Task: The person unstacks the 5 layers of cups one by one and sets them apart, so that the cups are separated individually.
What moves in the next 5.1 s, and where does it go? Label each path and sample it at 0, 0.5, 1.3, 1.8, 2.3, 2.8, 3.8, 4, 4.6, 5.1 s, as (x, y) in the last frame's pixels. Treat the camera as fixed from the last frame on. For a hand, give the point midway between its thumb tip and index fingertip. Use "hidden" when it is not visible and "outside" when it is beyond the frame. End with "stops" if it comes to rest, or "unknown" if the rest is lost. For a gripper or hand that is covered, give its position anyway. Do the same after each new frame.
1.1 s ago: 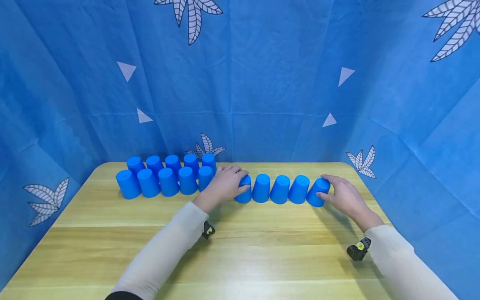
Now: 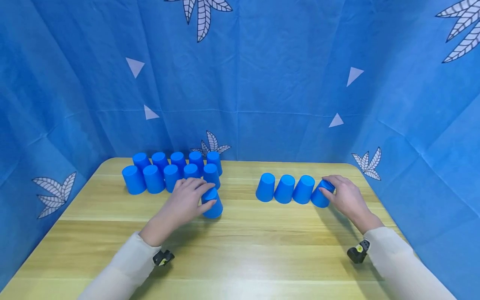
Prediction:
blue plastic cup: (211, 203) (184, 203) (154, 199) (137, 198) (125, 199) stops
left hand: (217, 193) (189, 193) (156, 188) (140, 186) (128, 187) (129, 182) (221, 184) (235, 183) (261, 179) (273, 180)

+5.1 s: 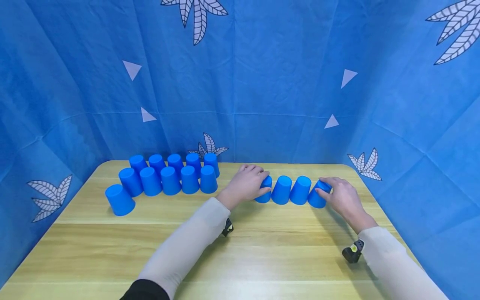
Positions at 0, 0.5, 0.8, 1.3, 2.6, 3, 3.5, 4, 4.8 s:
blue plastic cup: (263, 189) (260, 192) (251, 196) (228, 199) (152, 199) (143, 199) stops
left hand: (270, 181) (268, 182) (258, 186) (236, 189) (158, 188) (147, 187) (151, 185) (184, 183) (244, 184)

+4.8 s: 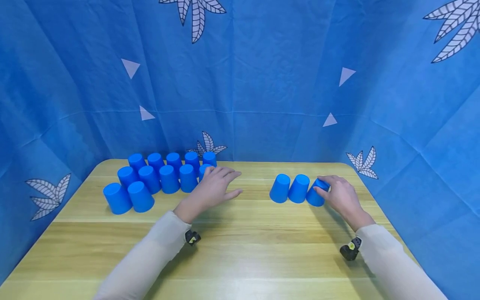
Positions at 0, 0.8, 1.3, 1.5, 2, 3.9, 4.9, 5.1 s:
blue plastic cup: (280, 188) (280, 188) (281, 189) (281, 189) (268, 192) (169, 196) (163, 196) (163, 196)
left hand: (243, 182) (280, 179) (289, 179) (288, 179) (276, 182) (176, 185) (176, 182) (188, 182)

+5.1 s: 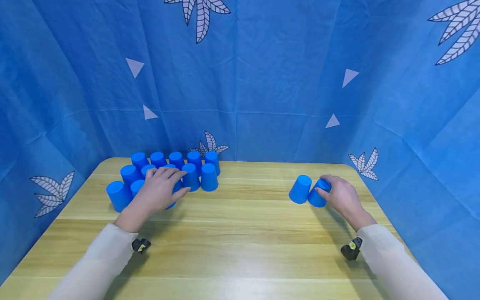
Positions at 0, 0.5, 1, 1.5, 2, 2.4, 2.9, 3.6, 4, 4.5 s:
blue plastic cup: (300, 189) (300, 189) (300, 189) (300, 189) (300, 189) (302, 190) (295, 191) (262, 196) (241, 197) (212, 196)
left hand: (190, 181) (226, 182) (260, 182) (285, 180) (302, 181) (308, 181) (302, 181) (269, 185) (248, 187) (219, 187)

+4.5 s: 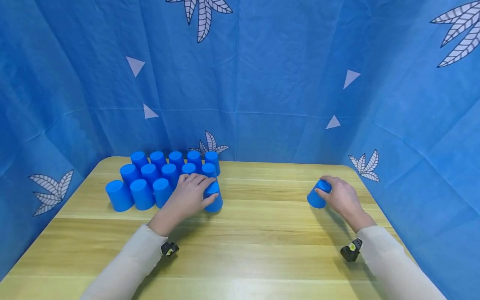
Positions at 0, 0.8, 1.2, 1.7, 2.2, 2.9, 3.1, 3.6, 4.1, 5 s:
blue plastic cup: (212, 197) (190, 192) (187, 194) stops
blue plastic cup: (319, 194) (319, 194) (319, 194) (319, 194) (301, 194) (273, 194) (262, 193) (238, 192) (216, 192) (203, 193)
left hand: (219, 187) (194, 181) (191, 183) stops
right hand: (319, 183) (319, 183) (319, 184) (322, 185) (302, 183) (271, 184) (260, 183) (236, 183) (214, 182) (201, 184)

